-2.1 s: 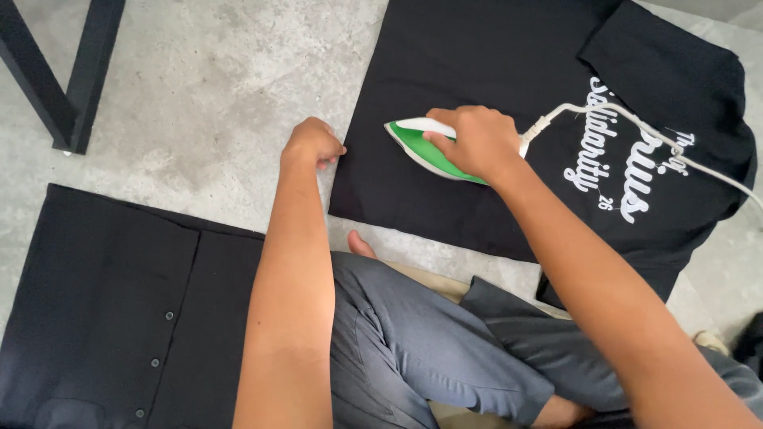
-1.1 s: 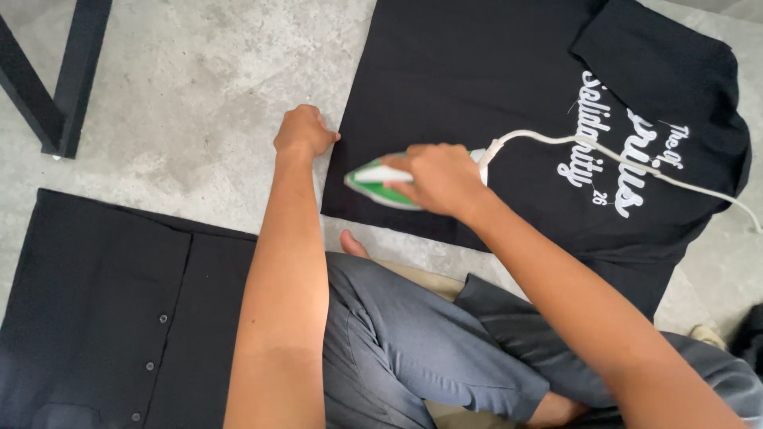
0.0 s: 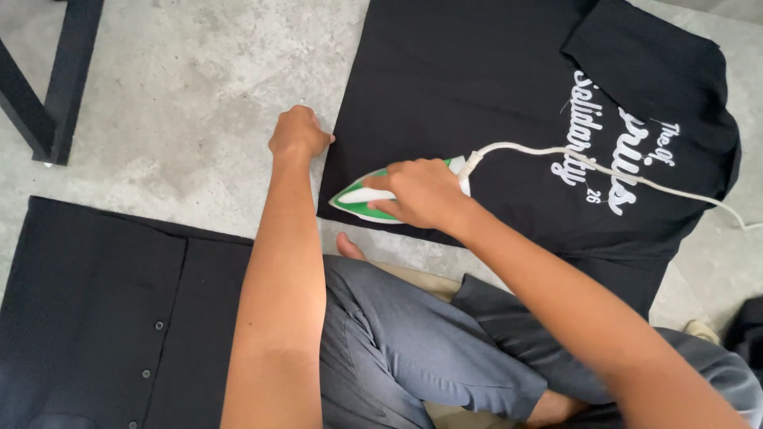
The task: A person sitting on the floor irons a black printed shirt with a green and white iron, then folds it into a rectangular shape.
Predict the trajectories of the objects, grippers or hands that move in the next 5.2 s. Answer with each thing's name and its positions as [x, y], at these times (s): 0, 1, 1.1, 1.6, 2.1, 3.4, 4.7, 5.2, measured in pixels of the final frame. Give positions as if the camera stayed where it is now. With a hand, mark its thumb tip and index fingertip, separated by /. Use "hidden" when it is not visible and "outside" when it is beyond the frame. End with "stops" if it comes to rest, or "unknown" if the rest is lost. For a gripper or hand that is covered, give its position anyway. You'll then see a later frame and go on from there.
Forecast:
green and white iron: [403, 193] [441, 199] [452, 195] [470, 204] [525, 190] [460, 128] [406, 185] [394, 196]
right hand: [382, 205]/[372, 189] [422, 211]/[410, 193] [432, 207]/[423, 188] [451, 209]/[441, 192] [509, 188]/[504, 168] [439, 111]/[437, 94] [384, 187]/[378, 167] [373, 207]/[365, 192]

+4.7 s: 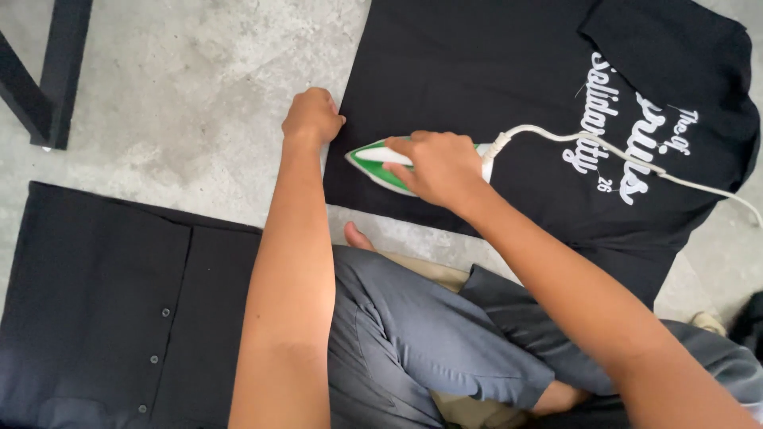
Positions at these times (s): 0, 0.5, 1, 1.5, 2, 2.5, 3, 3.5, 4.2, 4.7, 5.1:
green and white iron: [420, 166] [407, 176] [413, 169] [440, 167] [455, 168] [472, 163] [477, 114] [436, 100] [409, 141] [393, 171] [431, 179]
left hand: [336, 118]/[330, 119] [334, 117]/[331, 118] [336, 118]/[332, 116] [338, 121]/[330, 121] [332, 121]/[326, 122] [333, 120]/[327, 120] [329, 124]/[327, 124] [323, 126]/[325, 127] [327, 113]/[317, 118] stops
right hand: [397, 168]/[390, 147] [386, 187]/[378, 173] [390, 178]/[383, 154] [418, 168]/[413, 151] [435, 168]/[430, 149] [449, 163]/[446, 142] [455, 94]/[460, 77] [412, 83]/[417, 65] [387, 141]/[379, 121] [367, 177]/[360, 161] [407, 191]/[401, 172]

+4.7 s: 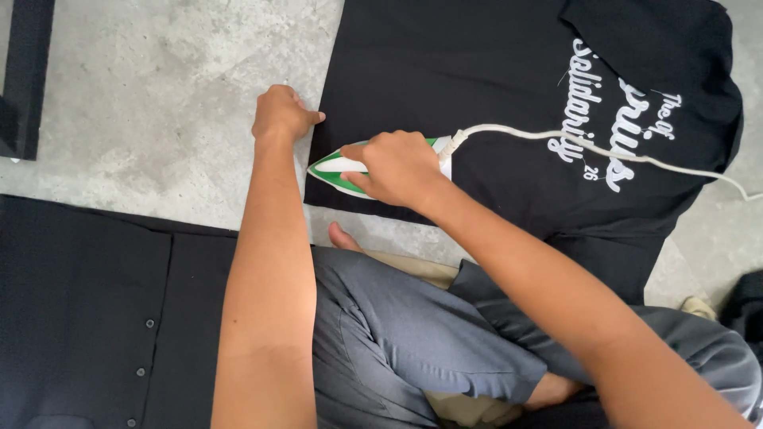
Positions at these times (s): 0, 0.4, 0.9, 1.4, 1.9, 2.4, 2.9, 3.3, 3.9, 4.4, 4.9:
green and white iron: [381, 168] [418, 175] [457, 193] [503, 193] [499, 194] [584, 173] [551, 182] [544, 191] [738, 161] outside outside
black printed collared shirt: [511, 95] [510, 92] [507, 94] [506, 92] [496, 92] [485, 91] [469, 88] [460, 91] [468, 86] stops
left hand: [317, 115]/[302, 116] [315, 119]/[300, 119] [315, 120]/[300, 120] [315, 119]/[301, 121] [310, 118]/[300, 121] [313, 191]/[287, 190] [295, 188]/[283, 192] [303, 177]/[276, 186] [584, 237]/[576, 227] [743, 299]/outside [744, 267]/[756, 221]
right hand: [355, 176]/[347, 160] [397, 188]/[390, 169] [442, 209]/[432, 192] [497, 211]/[484, 189] [493, 210]/[483, 185] [578, 185]/[574, 163] [542, 193]/[549, 180] [542, 203]/[554, 188] outside outside outside

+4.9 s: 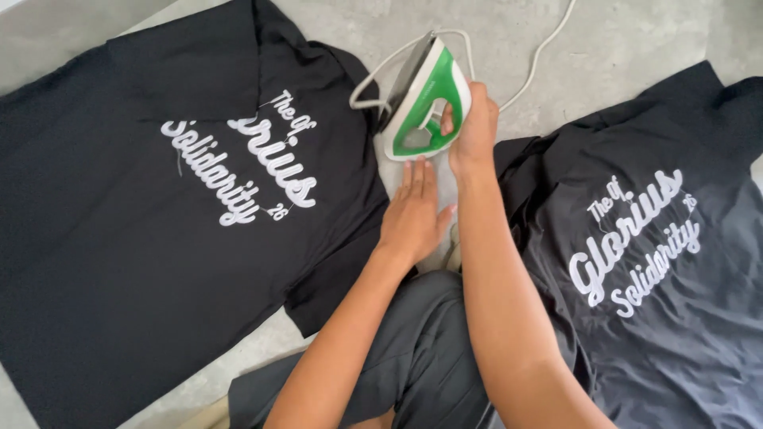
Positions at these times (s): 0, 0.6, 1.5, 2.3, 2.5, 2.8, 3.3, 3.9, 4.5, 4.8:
green and white iron: [429, 102] [467, 74] [473, 65] stops
black printed collared shirt: [167, 209] [167, 209] [167, 209] [169, 192] [176, 191] [176, 189] [159, 186] [145, 171] [156, 179] [187, 203]
left hand: [449, 209]/[425, 165] [442, 156]/[441, 115] [341, 222]/[345, 204] [142, 409]/[125, 386] [145, 417]/[127, 383] [138, 414]/[126, 386] [125, 406]/[115, 381] [44, 378]/[52, 366] [46, 407]/[33, 379] outside/[36, 407]
right hand: [474, 81]/[453, 90] [495, 87]/[472, 98] [398, 111]/[398, 123] [360, 211]/[383, 204] [361, 207]/[381, 195] [355, 208]/[372, 169] [325, 160]/[357, 125] [309, 187]/[293, 142] [319, 173]/[322, 182] [346, 191]/[346, 186]

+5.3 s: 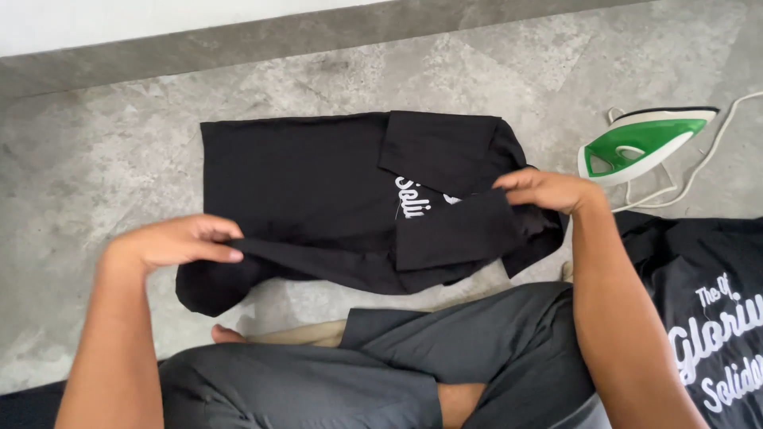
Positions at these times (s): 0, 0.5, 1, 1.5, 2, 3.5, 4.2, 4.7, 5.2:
black printed collared shirt: [370, 203] [371, 176] [368, 179] [369, 212] [373, 238] [363, 154] [366, 155] [365, 151] [348, 138]
left hand: [232, 257]/[238, 258] [234, 174]/[223, 158] [236, 213]/[217, 211] [229, 244]/[210, 234] [201, 236]/[205, 210] [226, 254]/[203, 241] [231, 261]/[224, 250] [207, 208]/[210, 208] [179, 171]/[181, 173]
right hand: [510, 202]/[489, 202] [497, 156]/[505, 142] [499, 178]/[509, 172] [500, 197]/[509, 181] [503, 189]/[505, 185] [487, 222]/[493, 226] [470, 186]/[503, 173] [473, 169]/[499, 144] [480, 136]/[493, 135]

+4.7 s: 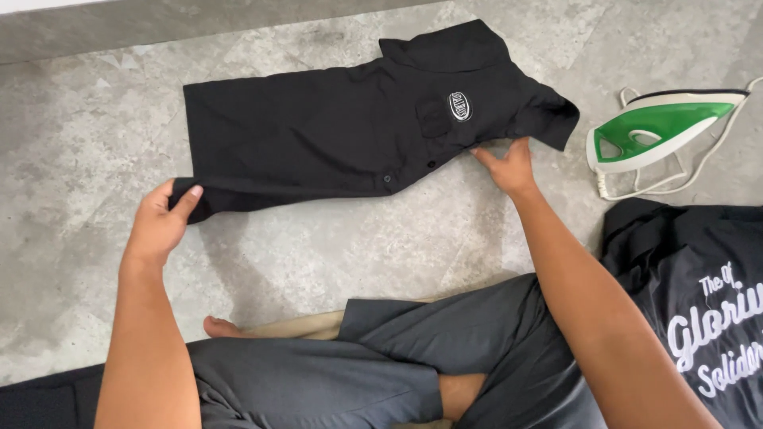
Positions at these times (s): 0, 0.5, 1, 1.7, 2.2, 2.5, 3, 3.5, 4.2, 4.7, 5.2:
black printed collared shirt: [364, 133] [346, 120] [348, 140] [353, 136] [348, 134] [346, 132] [339, 133] [343, 145] [349, 166] [352, 175] [368, 213]
left hand: [194, 193]/[198, 192] [161, 152]/[164, 154] [162, 154]/[162, 151] [210, 202]/[199, 197] [192, 171]/[189, 173] [182, 176]/[171, 192] [166, 171]/[148, 172] [165, 195]/[164, 194] [162, 224]/[161, 205] [159, 218]/[155, 210] [205, 305]/[195, 286]
right hand: [475, 152]/[503, 126] [485, 117]/[498, 116] [495, 109]/[498, 93] [453, 139]/[471, 121] [475, 128]/[501, 106] [494, 108]/[498, 110] [491, 107]/[509, 90] [485, 132]/[493, 110] [523, 162]/[517, 158] [519, 190]/[525, 185] [538, 233]/[553, 227]

